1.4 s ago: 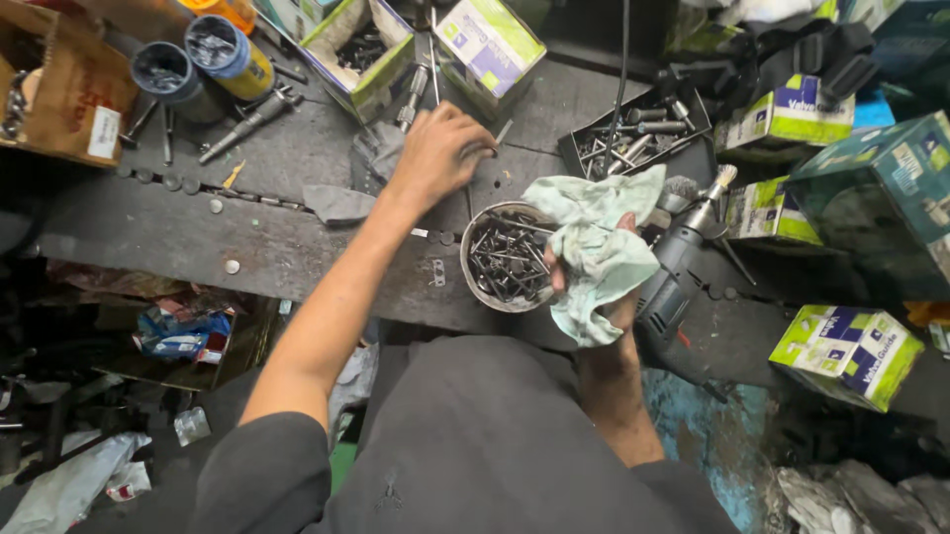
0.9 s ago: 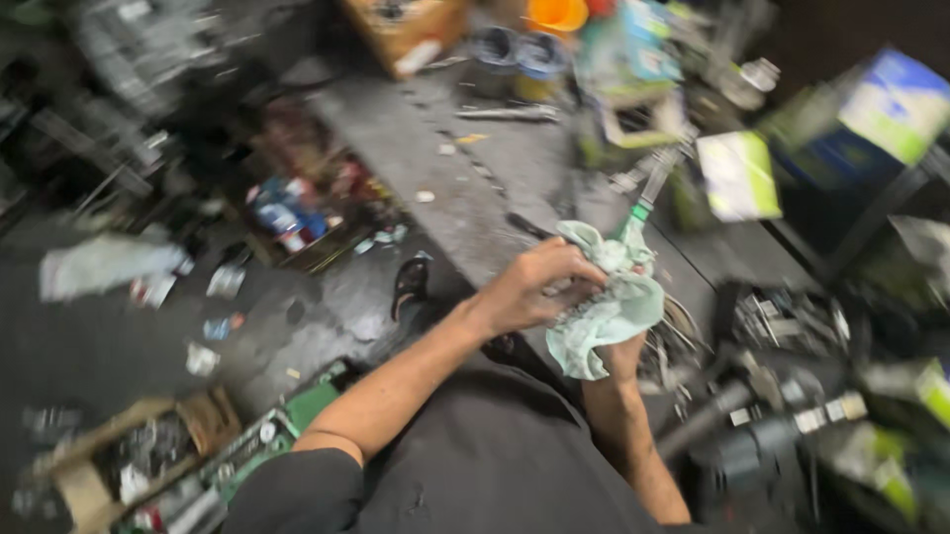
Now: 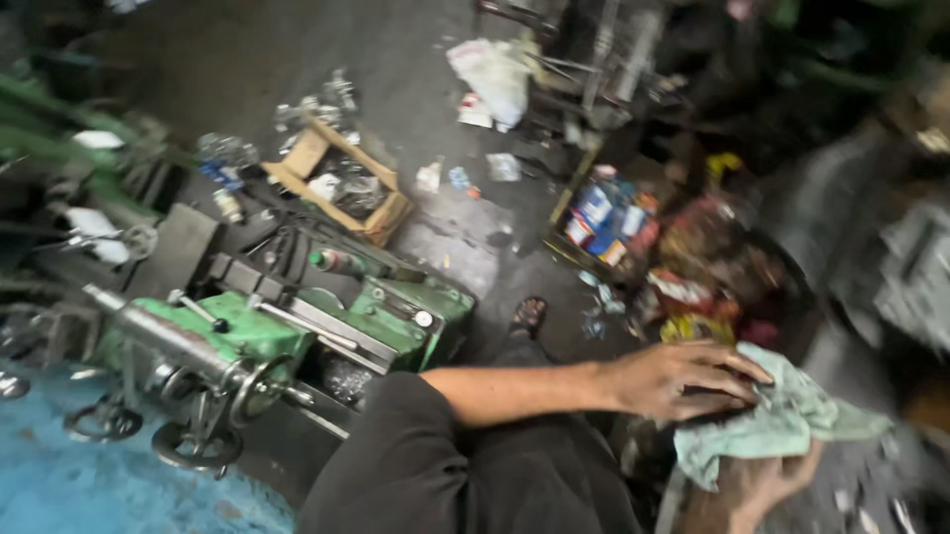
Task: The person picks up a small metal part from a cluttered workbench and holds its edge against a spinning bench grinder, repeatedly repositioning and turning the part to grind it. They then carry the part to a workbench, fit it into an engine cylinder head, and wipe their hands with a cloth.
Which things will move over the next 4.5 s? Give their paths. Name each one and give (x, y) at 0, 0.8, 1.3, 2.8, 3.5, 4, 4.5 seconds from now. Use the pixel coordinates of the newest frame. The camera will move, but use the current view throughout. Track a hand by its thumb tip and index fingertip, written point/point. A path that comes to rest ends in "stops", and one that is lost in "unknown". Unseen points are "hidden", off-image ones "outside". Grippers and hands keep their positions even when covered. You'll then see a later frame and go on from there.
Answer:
pale green cloth: (764, 415) (780, 312) (885, 384) hidden hidden hidden hidden
small metal valve: hidden hidden hidden (653, 220) hidden hidden (584, 146)
white plastic bag with red print: (493, 77) (493, 77) (493, 77) (493, 77) (485, 54) (472, 54) (467, 29)
left hand: (721, 413)/(750, 404) (748, 283)/(763, 275) (836, 407)/(901, 431) (633, 196)/(650, 190) (467, 29)/(471, 31) (461, 72)/(461, 70) (461, 131)/(462, 134)
right hand: (788, 416)/(777, 387) (820, 313)/(785, 285) (868, 389)/(863, 376) (655, 239)/(652, 227) (585, 214)/(601, 220) (587, 206)/(601, 210) (577, 142)/(581, 136)

